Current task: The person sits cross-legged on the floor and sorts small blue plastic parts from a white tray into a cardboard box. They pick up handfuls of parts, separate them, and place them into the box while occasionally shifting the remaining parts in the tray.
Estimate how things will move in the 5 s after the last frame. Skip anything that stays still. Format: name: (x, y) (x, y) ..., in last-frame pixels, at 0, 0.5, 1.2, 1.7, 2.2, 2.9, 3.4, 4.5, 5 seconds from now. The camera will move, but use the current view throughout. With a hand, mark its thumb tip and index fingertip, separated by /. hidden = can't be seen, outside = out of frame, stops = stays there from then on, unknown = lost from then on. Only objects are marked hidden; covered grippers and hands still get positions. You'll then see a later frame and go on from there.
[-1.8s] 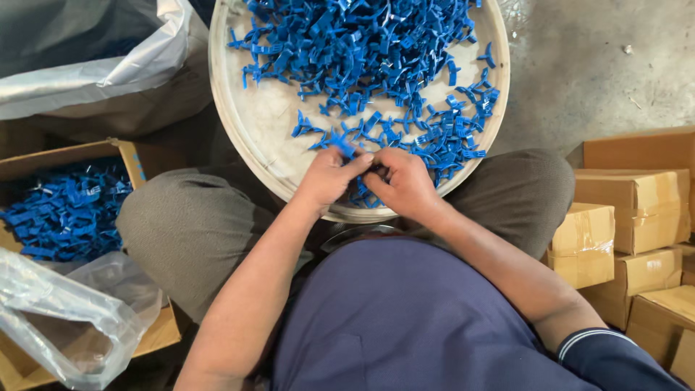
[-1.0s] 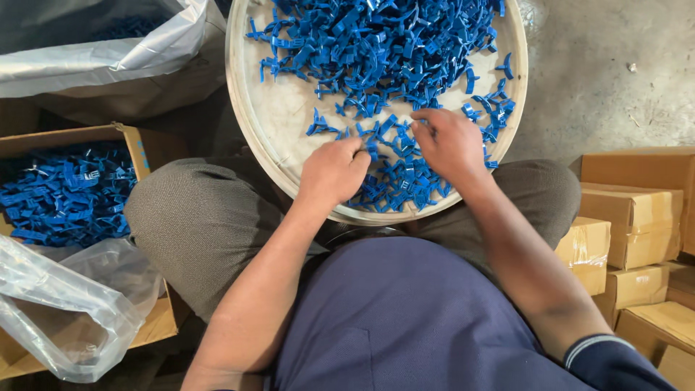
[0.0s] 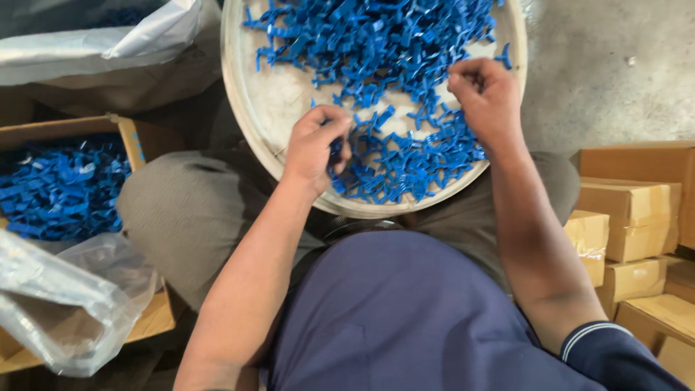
handful of blue plastic parts: (336, 150) (344, 149) (349, 151) (349, 280) (346, 157) (370, 160) (341, 156) (320, 152) (174, 103)
left hand: (348, 115)/(345, 116) (357, 121)/(350, 120) (364, 128)/(359, 129) (359, 260)/(357, 260) (360, 134)/(358, 132) (380, 152)/(370, 156) (351, 127)/(354, 116) (323, 119)/(322, 100) (125, 62)/(138, 62)
right hand: (448, 75)/(449, 66) (429, 109)/(441, 112) (440, 118)/(450, 103) (402, 241)/(408, 231) (400, 156)/(406, 139) (404, 166)/(403, 171) (391, 127)/(410, 115) (489, 117)/(493, 114) (459, 123)/(467, 113)

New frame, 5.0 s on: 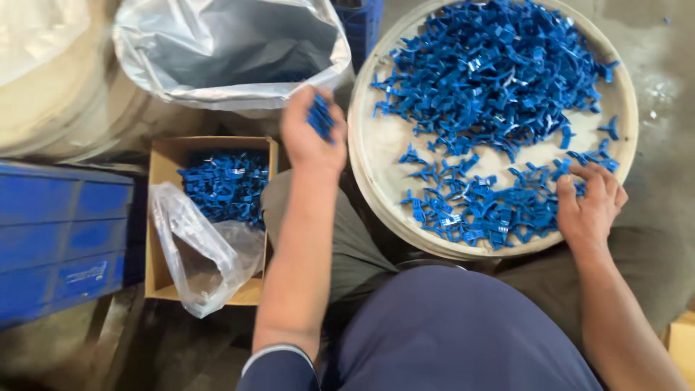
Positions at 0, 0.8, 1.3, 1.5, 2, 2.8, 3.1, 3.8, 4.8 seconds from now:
small heap of blue plastic parts: (494, 209) (491, 209) (460, 194) (465, 195) (468, 210) (516, 193) (507, 201) (506, 212) (562, 185)
left hand: (302, 86)/(308, 87) (442, 173)/(435, 138) (423, 176)/(416, 160) (413, 159)/(410, 149) (429, 178)/(426, 154) (453, 213)/(463, 161) (443, 212)/(454, 163) (459, 184)/(461, 177) (421, 217)/(426, 169)
right hand: (557, 174)/(567, 166) (468, 179)/(472, 160) (471, 198)/(469, 181) (490, 205)/(488, 197) (451, 173)/(449, 158) (505, 187)/(513, 162) (492, 226)/(492, 170) (492, 198)/(490, 175) (483, 217)/(489, 185)

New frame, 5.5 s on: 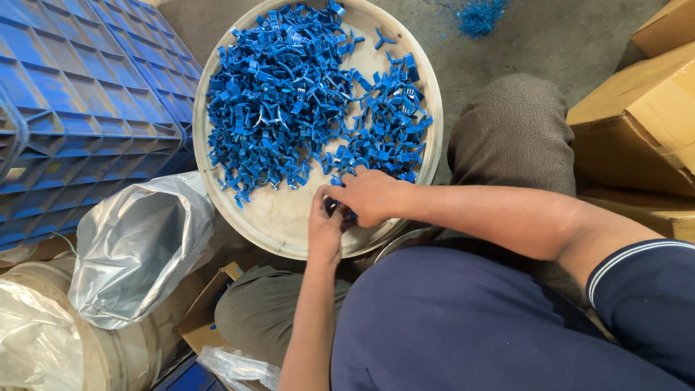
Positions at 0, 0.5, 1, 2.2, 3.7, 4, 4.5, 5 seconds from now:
small heap of blue plastic parts: (382, 141) (392, 125) (370, 147) (347, 180) (303, 187) (303, 187) (298, 205) (263, 237)
left hand: (345, 207)/(332, 185) (349, 188)/(343, 166) (342, 168)/(323, 139) (260, 262)/(252, 260) (255, 244)/(246, 244) (256, 240)/(247, 241) (257, 236)/(251, 237) (245, 248)/(244, 245)
right hand: (360, 218)/(325, 191) (355, 206)/(331, 179) (383, 113)/(360, 100) (374, 245)/(371, 236) (330, 204)/(323, 205) (306, 231)/(300, 224) (336, 213)/(341, 211) (334, 219)/(328, 215)

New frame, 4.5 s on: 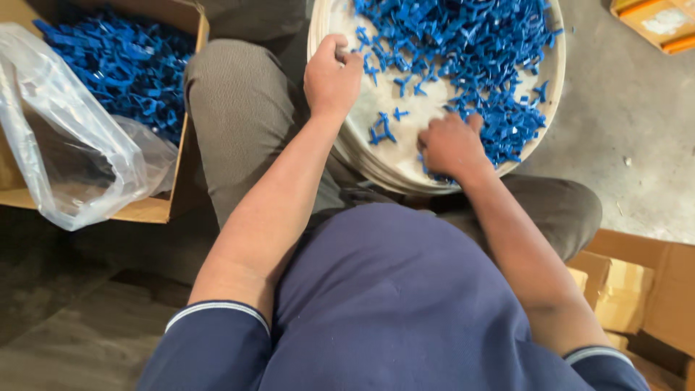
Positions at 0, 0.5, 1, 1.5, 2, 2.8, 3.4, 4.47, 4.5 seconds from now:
small heap of blue plastic parts: (502, 128) (507, 118) (539, 89) stops
handful of blue plastic parts: hidden hidden hidden hidden hidden hidden (409, 72) (390, 56) (392, 56)
left hand: (358, 57)/(346, 44) (336, 41)/(329, 35) (388, 28)/(379, 22) (428, 55)/(421, 51) (430, 57)/(430, 65) (424, 45)/(424, 57) (410, 40)/(418, 51) (413, 40)/(411, 41) (413, 40)/(411, 41)
right hand: (428, 149)/(425, 150) (426, 150)/(420, 140) (400, 142)/(393, 128) (432, 136)/(427, 131) (471, 77)/(470, 64) (455, 125)/(458, 124) (439, 96)/(440, 90) (430, 80)/(433, 73) (432, 78)/(435, 72)

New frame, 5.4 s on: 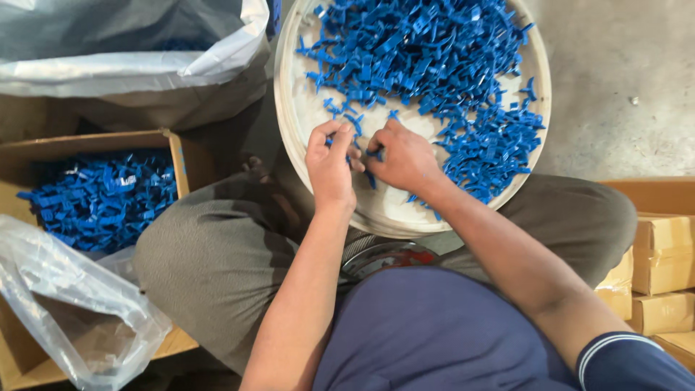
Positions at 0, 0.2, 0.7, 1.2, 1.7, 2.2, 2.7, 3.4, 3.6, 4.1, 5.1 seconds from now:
handful of blue plastic parts: (342, 150) (352, 155) (337, 144) (348, 156) (375, 158) (315, 149) (318, 151) (385, 180) (344, 154) (332, 154) (311, 154)
left hand: (346, 127)/(345, 124) (341, 124)/(351, 128) (359, 135)/(346, 124) (340, 125)/(348, 124) (399, 147)/(396, 152) (325, 124)/(330, 131) (330, 125)/(330, 128) (391, 148)/(397, 153) (338, 139)/(341, 132) (328, 131)/(338, 130) (311, 132)/(313, 131)
right hand: (369, 159)/(375, 150) (377, 156)/(378, 140) (388, 116)/(393, 113) (386, 174)/(386, 153) (399, 153)/(404, 142) (400, 144)/(399, 129) (352, 145)/(352, 131) (417, 163)/(423, 150) (386, 156)/(389, 146) (371, 161)/(375, 145) (337, 140)/(332, 115)

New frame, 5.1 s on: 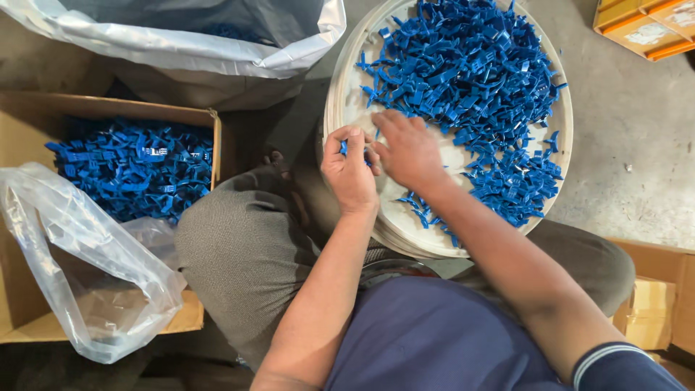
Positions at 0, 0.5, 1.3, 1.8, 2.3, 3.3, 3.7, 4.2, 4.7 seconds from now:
handful of blue plastic parts: (353, 150) (368, 153) (364, 146) (399, 163) (377, 154) (370, 168) (371, 166) (372, 166) (404, 196)
left hand: (358, 129)/(359, 129) (357, 126)/(367, 126) (380, 128)/(376, 131) (420, 169)/(419, 166) (392, 145)/(391, 138) (381, 141)/(377, 148) (379, 137)/(377, 141) (386, 145)/(381, 144) (419, 203)/(409, 199)
right hand: (376, 142)/(376, 118) (405, 161)/(401, 151) (412, 181)/(418, 164) (422, 185)/(424, 160) (431, 165)/(437, 149) (423, 182)/(421, 163) (393, 168)/(396, 165) (398, 168)/(394, 156) (418, 180)/(425, 182)

